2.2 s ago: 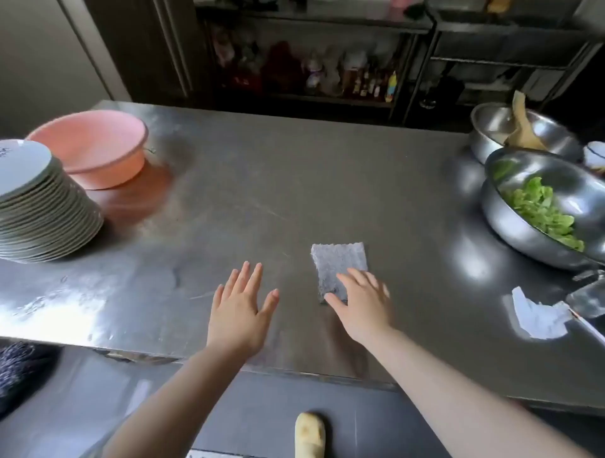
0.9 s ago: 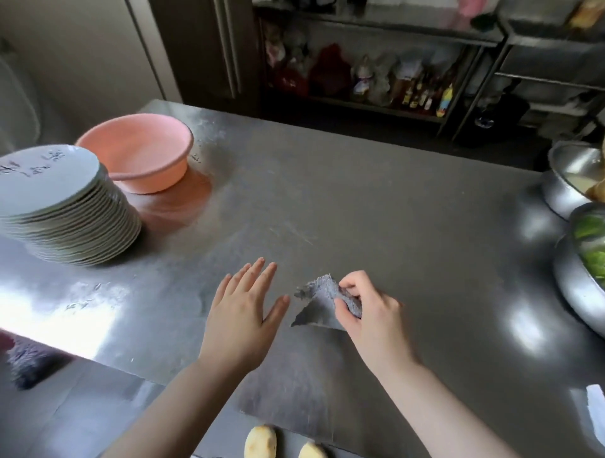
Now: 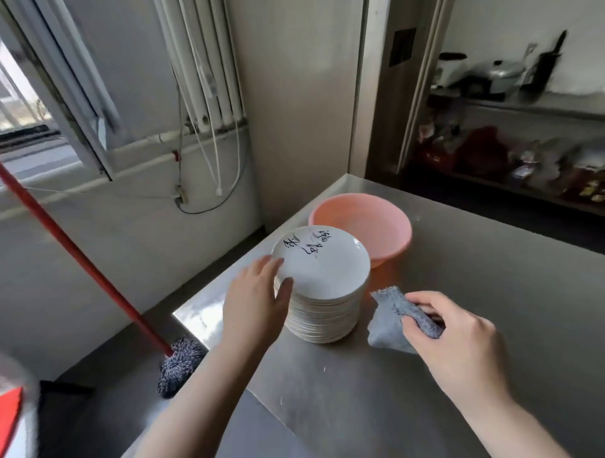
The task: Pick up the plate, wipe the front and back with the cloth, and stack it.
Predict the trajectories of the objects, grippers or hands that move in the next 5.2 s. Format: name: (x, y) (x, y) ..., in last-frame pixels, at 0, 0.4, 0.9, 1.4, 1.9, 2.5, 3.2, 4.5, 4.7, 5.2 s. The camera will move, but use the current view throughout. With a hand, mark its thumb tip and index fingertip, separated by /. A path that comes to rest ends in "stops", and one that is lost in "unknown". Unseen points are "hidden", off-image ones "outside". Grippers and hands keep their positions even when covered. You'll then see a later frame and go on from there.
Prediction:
gray cloth: (399, 321) (396, 302) (403, 303) (408, 303) (465, 316) outside outside outside outside outside
white plate with calligraphy: (320, 262) (318, 262) (319, 261) (318, 259) (360, 258) outside outside outside stops
left hand: (289, 278)/(280, 258) (282, 263)/(272, 266) (276, 262)/(273, 269) (271, 263)/(270, 267) (315, 250)/(317, 232) (502, 456)/(511, 434) outside outside outside outside
right hand: (408, 327)/(404, 306) (411, 306)/(406, 285) (415, 304)/(414, 286) (418, 304)/(418, 286) (484, 316)/(486, 299) outside outside outside outside outside

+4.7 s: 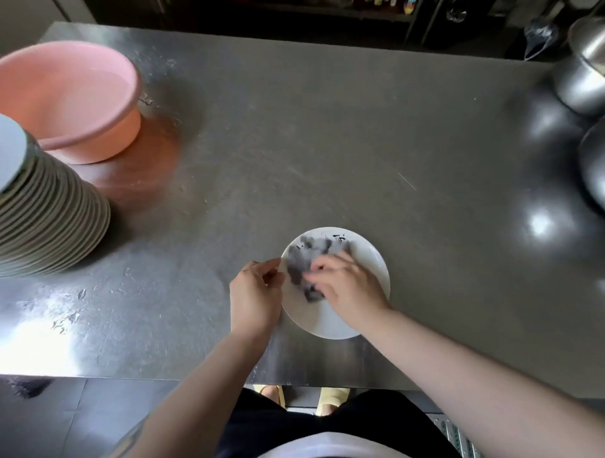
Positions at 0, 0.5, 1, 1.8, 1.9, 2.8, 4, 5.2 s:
gray cloth: (310, 263) (316, 247) (347, 281) (368, 278) (367, 279) (372, 268) (373, 261) (401, 273)
white plate with calligraphy: (335, 282) (335, 283) (332, 281) (333, 277) (334, 278) (335, 274) (329, 265) (335, 263)
left hand: (277, 275)/(285, 259) (277, 274)/(283, 259) (299, 295)/(281, 258) (341, 309)/(334, 275) (335, 310)/(333, 274) (297, 288)/(284, 243) (300, 279)/(275, 223) (338, 316)/(335, 297)
right hand: (317, 285)/(303, 280) (305, 269)/(302, 262) (336, 298)/(339, 282) (359, 304)/(361, 301) (365, 303)/(365, 299) (366, 291)/(370, 288) (363, 275)/(367, 270) (397, 263)/(397, 253)

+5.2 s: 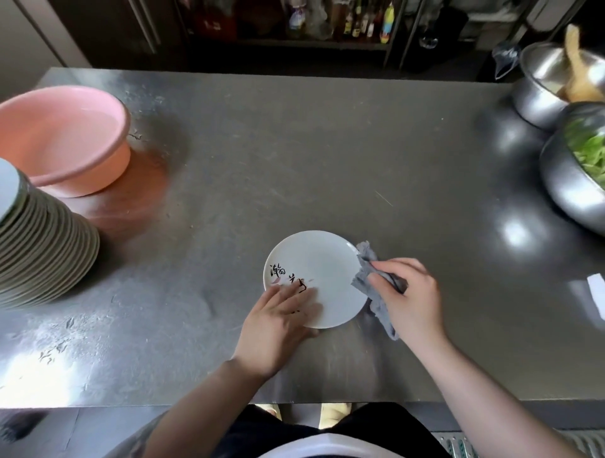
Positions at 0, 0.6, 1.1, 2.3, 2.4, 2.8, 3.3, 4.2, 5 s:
gray cloth: (375, 285) (379, 206) (353, 136) (399, 96) (385, 141) (303, 156) (329, 147) (323, 50) (363, 236)
white plate with calligraphy: (316, 279) (323, 223) (328, 199) (302, 165) (284, 157) (289, 123) (297, 134) (316, 172) (299, 211)
left hand: (320, 330)/(317, 312) (261, 209)/(286, 204) (236, 169)/(282, 155) (176, 115)/(227, 108) (173, 125)/(211, 120) (181, 104)/(261, 113) (179, 112)/(245, 110) (235, 118)/(288, 111) (277, 216)/(270, 231)
right hand: (372, 275)/(370, 266) (376, 206)/(384, 177) (357, 155)/(352, 127) (407, 79)/(400, 39) (390, 121)/(384, 90) (300, 178)/(286, 150) (333, 167)/(313, 153) (321, 48)/(308, 14) (362, 211)/(360, 203)

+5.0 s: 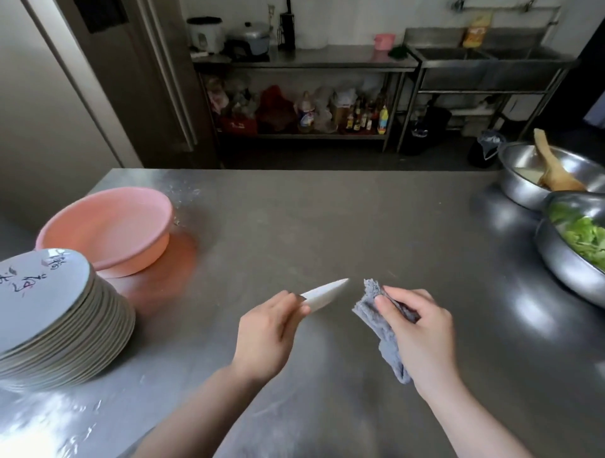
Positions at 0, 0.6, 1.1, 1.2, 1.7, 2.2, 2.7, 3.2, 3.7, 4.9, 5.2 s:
gray cloth: (380, 323) (370, 327) (325, 326) (286, 321) (88, 339) (36, 316) (43, 306) (43, 309) (135, 317) (350, 279) (294, 277)
white plate with calligraphy: (320, 296) (314, 269) stops
white plate with calligraphy: (28, 297) (28, 297) (28, 297) (28, 297) (28, 297) (34, 303) (30, 303) (32, 298) (105, 290) (328, 285) (326, 281)
left hand: (303, 303)/(295, 316) (312, 295)/(320, 288) (255, 320)/(262, 301) (198, 345)/(207, 324) outside outside outside outside (6, 286)/(11, 267) (263, 290)/(256, 267) (258, 284)/(247, 264)
right hand: (377, 299)/(375, 293) (369, 311)/(367, 302) (314, 319)/(313, 307) (275, 321)/(271, 307) (87, 339)/(73, 328) (37, 309)/(27, 300) (43, 300)/(34, 289) (47, 297)/(33, 288) (142, 301)/(131, 287) (354, 303)/(335, 288) (307, 309)/(284, 293)

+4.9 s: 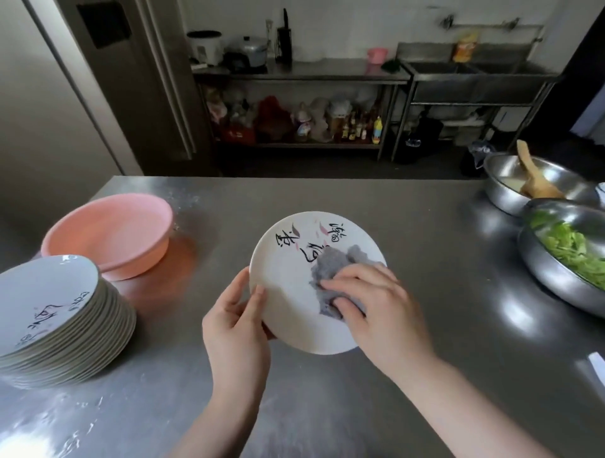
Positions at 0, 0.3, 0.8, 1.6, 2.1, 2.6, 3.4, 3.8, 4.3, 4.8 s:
gray cloth: (337, 276) (286, 274) (288, 302) (319, 387) (337, 370) (343, 366) (334, 388) (341, 370) (347, 362) (334, 343)
white plate with calligraphy: (319, 282) (316, 278) (312, 293) (304, 369) (305, 370) (306, 368) (307, 371) (309, 366) (311, 363) (309, 372)
left hand: (258, 286)/(252, 265) (254, 280)/(244, 262) (255, 301)/(250, 282) (262, 370)/(260, 351) (287, 387)/(282, 345) (298, 402)/(294, 361) (284, 398)/(253, 353) (283, 390)/(259, 334) (275, 396)/(260, 339) (286, 398)/(266, 340)
right hand: (341, 297)/(324, 284) (298, 302)/(277, 288) (294, 329)/(277, 319) (318, 409)/(311, 397) (340, 384)/(333, 374) (342, 379)/(338, 369) (330, 395)/(325, 384) (338, 379)/(334, 369) (346, 364)/(340, 358) (333, 352)/(327, 345)

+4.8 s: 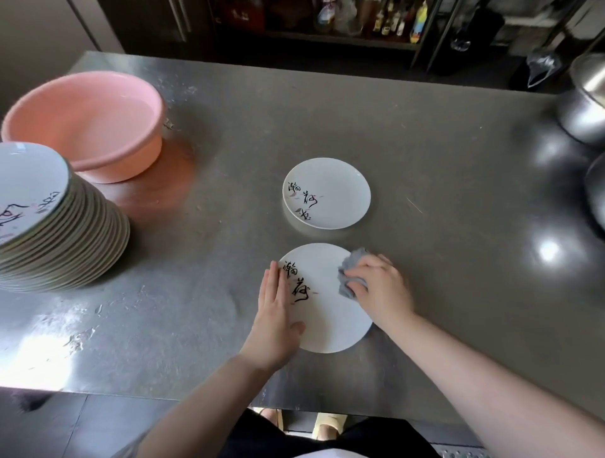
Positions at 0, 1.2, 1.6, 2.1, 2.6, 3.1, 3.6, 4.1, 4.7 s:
gray cloth: (353, 272) (402, 279) (430, 244) (361, 174) (516, 69) (382, 85) (387, 168) (363, 195) (318, 181)
white plate with calligraphy: (321, 297) (325, 284) (327, 238) (373, 202) (393, 168) (372, 220) (310, 201) (317, 175) (356, 152)
left hand: (296, 321)/(278, 262) (319, 320)/(321, 311) (266, 227)/(291, 232) (288, 181)/(321, 180) (331, 151)/(350, 154) (314, 142)/(347, 159) (203, 157)/(242, 148) (209, 160)/(246, 154) (255, 157)/(288, 183)
right hand: (350, 281)/(344, 274) (406, 266)/(403, 247) (428, 227)/(433, 208) (347, 206)/(339, 178) (501, 48)/outside (373, 86)/(360, 41) (395, 168)/(373, 138) (343, 208)/(344, 190) (294, 199)/(285, 180)

